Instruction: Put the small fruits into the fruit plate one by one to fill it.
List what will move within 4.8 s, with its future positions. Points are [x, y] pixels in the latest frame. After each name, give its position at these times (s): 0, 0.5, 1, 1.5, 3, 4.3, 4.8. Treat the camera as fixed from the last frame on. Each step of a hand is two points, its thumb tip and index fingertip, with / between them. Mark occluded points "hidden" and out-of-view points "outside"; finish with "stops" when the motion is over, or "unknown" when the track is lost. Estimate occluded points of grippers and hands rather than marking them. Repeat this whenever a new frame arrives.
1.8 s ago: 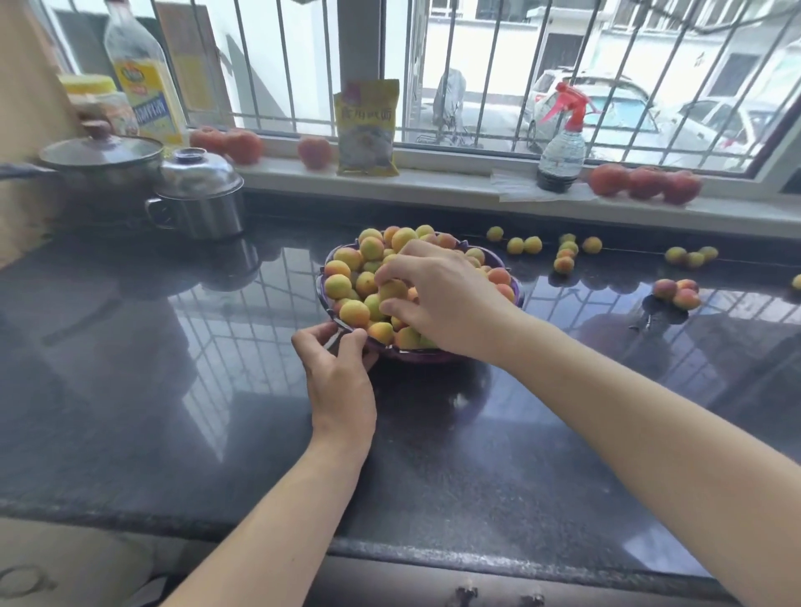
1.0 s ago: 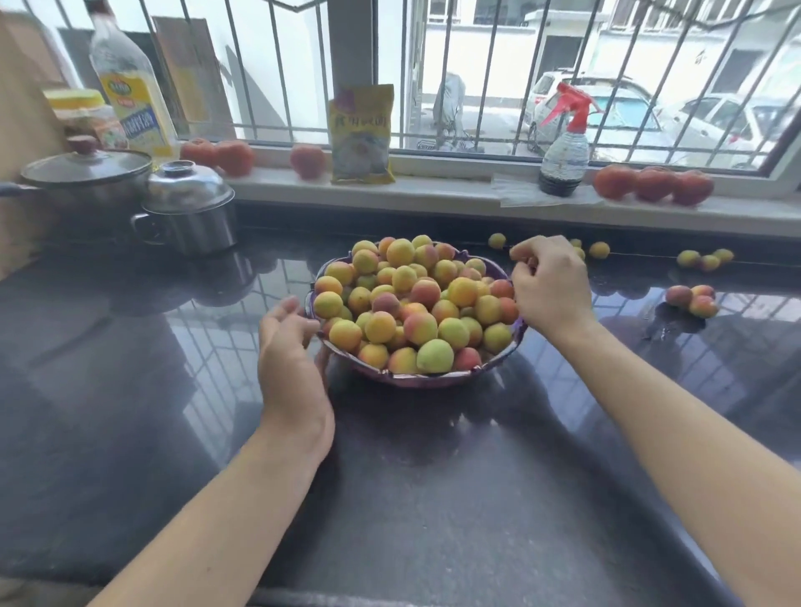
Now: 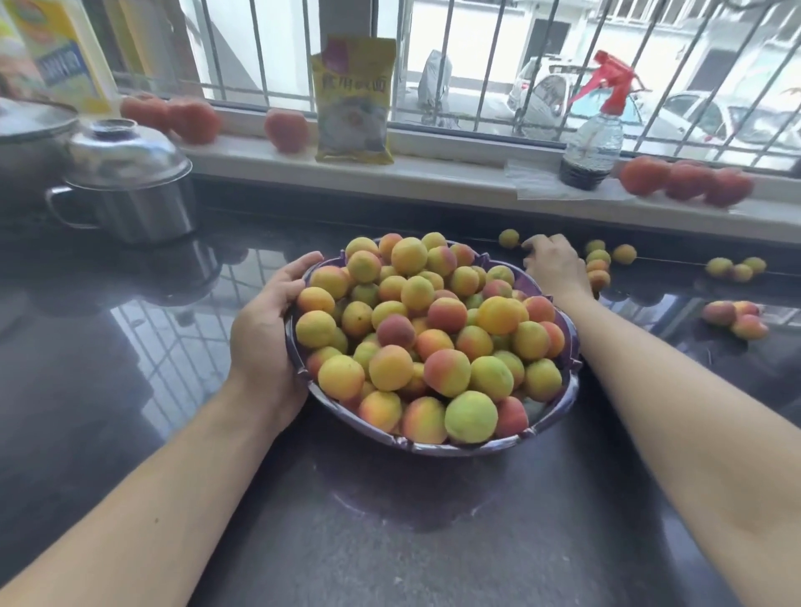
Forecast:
purple fruit bowl: [432, 350] [440, 349] [436, 351] [438, 353] [443, 352] [441, 366] [443, 362]
yellow apricot with faint blush: [531, 259] [498, 256] [433, 310] stops
yellow-green blushed apricot: [598, 280] [598, 280] [598, 280] hidden [378, 341] [379, 350] [379, 350]
left hand: [301, 286]/[324, 264] [303, 318]/[316, 273] [287, 290]/[315, 276] [301, 287]/[322, 277] [303, 296]/[319, 272] stops
right hand: [530, 256]/[528, 245] [490, 246]/[474, 237] [416, 308]/[410, 284] [577, 296]/[583, 277] [354, 357]/[354, 324] [503, 248]/[501, 236] [498, 239]/[499, 232]

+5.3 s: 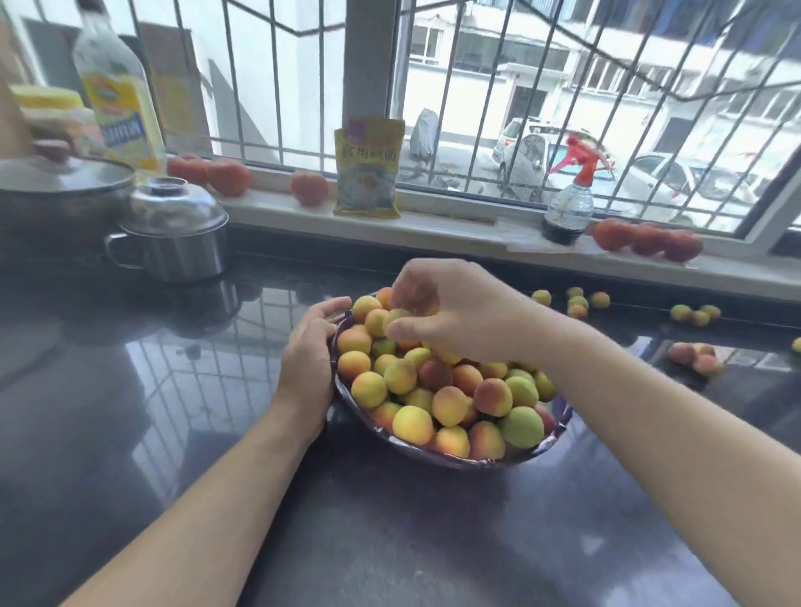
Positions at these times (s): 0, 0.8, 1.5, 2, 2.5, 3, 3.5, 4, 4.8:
yellow-green apricot: [399, 320] [382, 349] stops
yellow-orange apricot: [541, 298] [541, 298] [536, 304] [540, 294] [471, 324] stops
red-cheeked apricot: [577, 312] hidden hidden hidden hidden hidden hidden [572, 314] [449, 317]
right hand: [385, 332]/[389, 309] [561, 322]/[547, 316] [537, 306]/[533, 297] [531, 291]/[531, 284] [462, 315]/[462, 312] [570, 319]/[559, 310] [559, 320]/[559, 309] [562, 315]/[561, 306] [465, 284]/[464, 286]

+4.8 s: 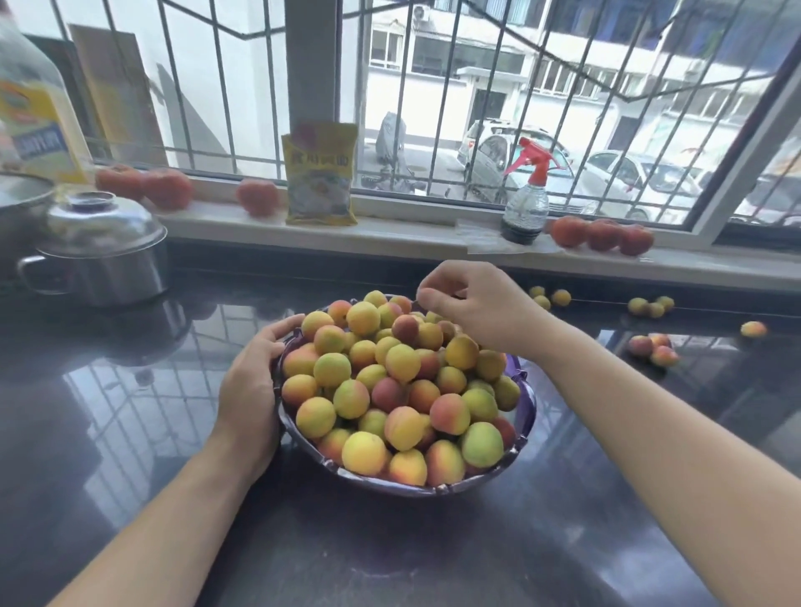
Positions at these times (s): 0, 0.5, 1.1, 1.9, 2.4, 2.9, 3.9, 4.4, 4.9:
pale green apricot: [541, 303] [538, 305] [537, 307] [503, 270] [378, 323] stops
green apricot: [537, 293] [537, 293] [537, 293] [537, 293] [537, 293] [524, 296] [497, 303] [362, 341] [363, 352]
right hand: [419, 293]/[419, 296] [516, 314]/[524, 308] [526, 316]/[532, 304] [490, 271]/[490, 262] [351, 327]/[357, 311] [528, 317]/[524, 302] [481, 299]/[478, 292] [342, 345]/[358, 332] [464, 278]/[456, 285]

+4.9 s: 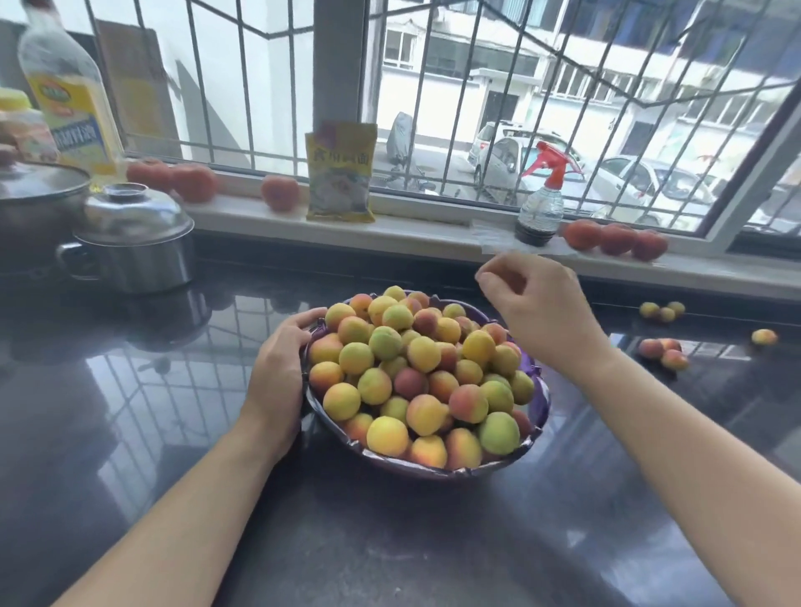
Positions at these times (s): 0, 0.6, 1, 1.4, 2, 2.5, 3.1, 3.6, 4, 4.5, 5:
purple fruit bowl: [425, 389] [421, 399] [420, 397] [422, 391] [423, 391] [480, 378] [485, 375] [488, 378] stops
golden apricot: [565, 297] [560, 297] [557, 297] [528, 278] [451, 328] [507, 320] stops
red and green apricot: [673, 360] [673, 360] [673, 360] [673, 360] [673, 360] [673, 360] [676, 358] [641, 313] [535, 346] [533, 352] [533, 352]
left hand: [304, 333]/[328, 314] [304, 336]/[332, 317] [301, 335]/[326, 316] [303, 333]/[333, 315] [307, 331]/[328, 312] [365, 350]/[382, 319] [383, 355]/[393, 331] stops
right hand: [483, 275]/[475, 282] [548, 303]/[558, 297] [557, 304]/[556, 294] [511, 279]/[524, 270] [452, 318]/[455, 314] [684, 386]/[681, 365] [674, 360]/[688, 359] [635, 317]/[635, 289] [543, 345]/[524, 326] [568, 314]/[560, 289] [642, 354]/[638, 337]

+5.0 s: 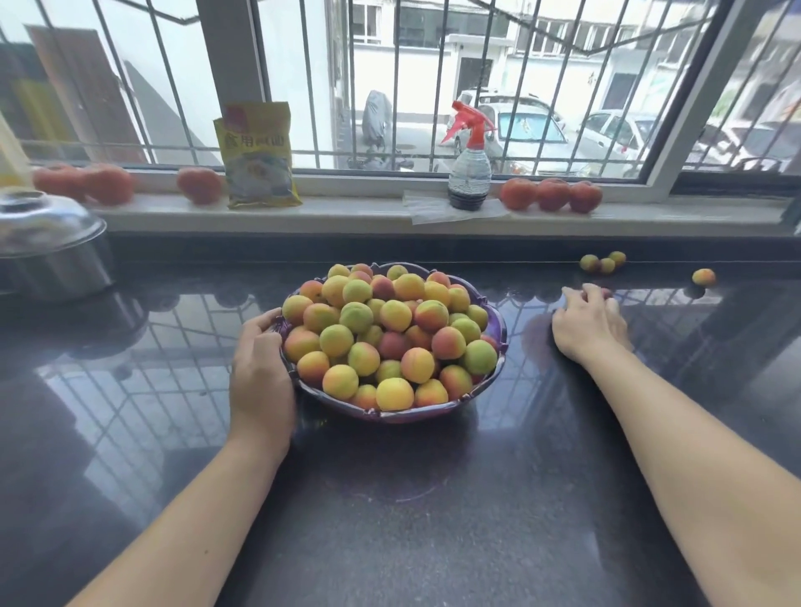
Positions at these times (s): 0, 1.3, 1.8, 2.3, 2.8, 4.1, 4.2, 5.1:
purple fruit bowl: [393, 345] [392, 346] [392, 344] [392, 344] [392, 345] [460, 315] stops
red and yellow apricot: hidden [460, 302] [515, 278] stops
red and yellow apricot: [601, 295] [601, 295] [600, 296] [599, 298] [491, 309] [537, 292] stops
yellow apricot: [589, 263] [589, 263] [589, 263] [589, 263] [589, 263] hidden hidden [550, 247]
left hand: [275, 334]/[290, 310] [273, 333]/[291, 310] [275, 336]/[292, 310] [276, 334]/[291, 310] [273, 331]/[291, 308] [359, 298]/[381, 304] [361, 298]/[382, 303] [364, 298]/[382, 315]
right hand: [567, 306]/[567, 289] [465, 297]/[460, 292] [576, 308]/[583, 292] [600, 310]/[599, 301] [492, 318]/[489, 294] [578, 270]/[579, 260] [584, 275]/[584, 267] [543, 251]/[553, 233]

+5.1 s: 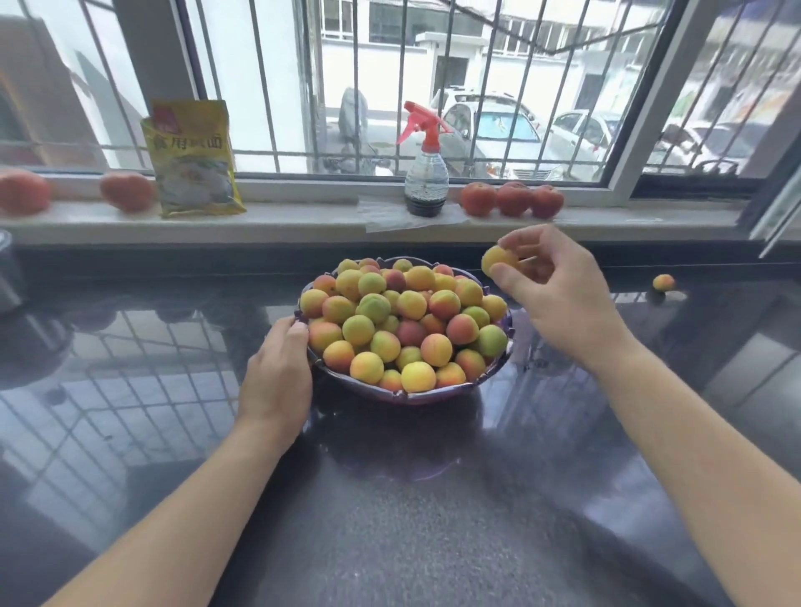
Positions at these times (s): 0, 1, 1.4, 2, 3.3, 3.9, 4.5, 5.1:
purple fruit bowl: [405, 333] [402, 325] [401, 337] [406, 325] [406, 344] [412, 352] [416, 339] [429, 324]
small yellow blushed apricot: [569, 271] [569, 271] [570, 280] [571, 301] hidden hidden hidden hidden
small green apricot: [579, 264] [579, 264] [579, 264] [579, 264] [579, 264] [529, 272] [432, 288] [425, 311]
left hand: [294, 322]/[319, 338] [304, 332]/[325, 318] [299, 350]/[332, 332] [296, 338]/[326, 320] [291, 322]/[334, 331] [303, 325]/[334, 344] [312, 362]/[344, 365] [328, 297]/[379, 317]
right hand: [489, 268]/[501, 247] [594, 320]/[587, 307] [579, 284]/[562, 271] [571, 297]/[563, 284] [568, 284]/[562, 272] [575, 304]/[564, 297] [427, 276]/[437, 255] [569, 321]/[560, 308]

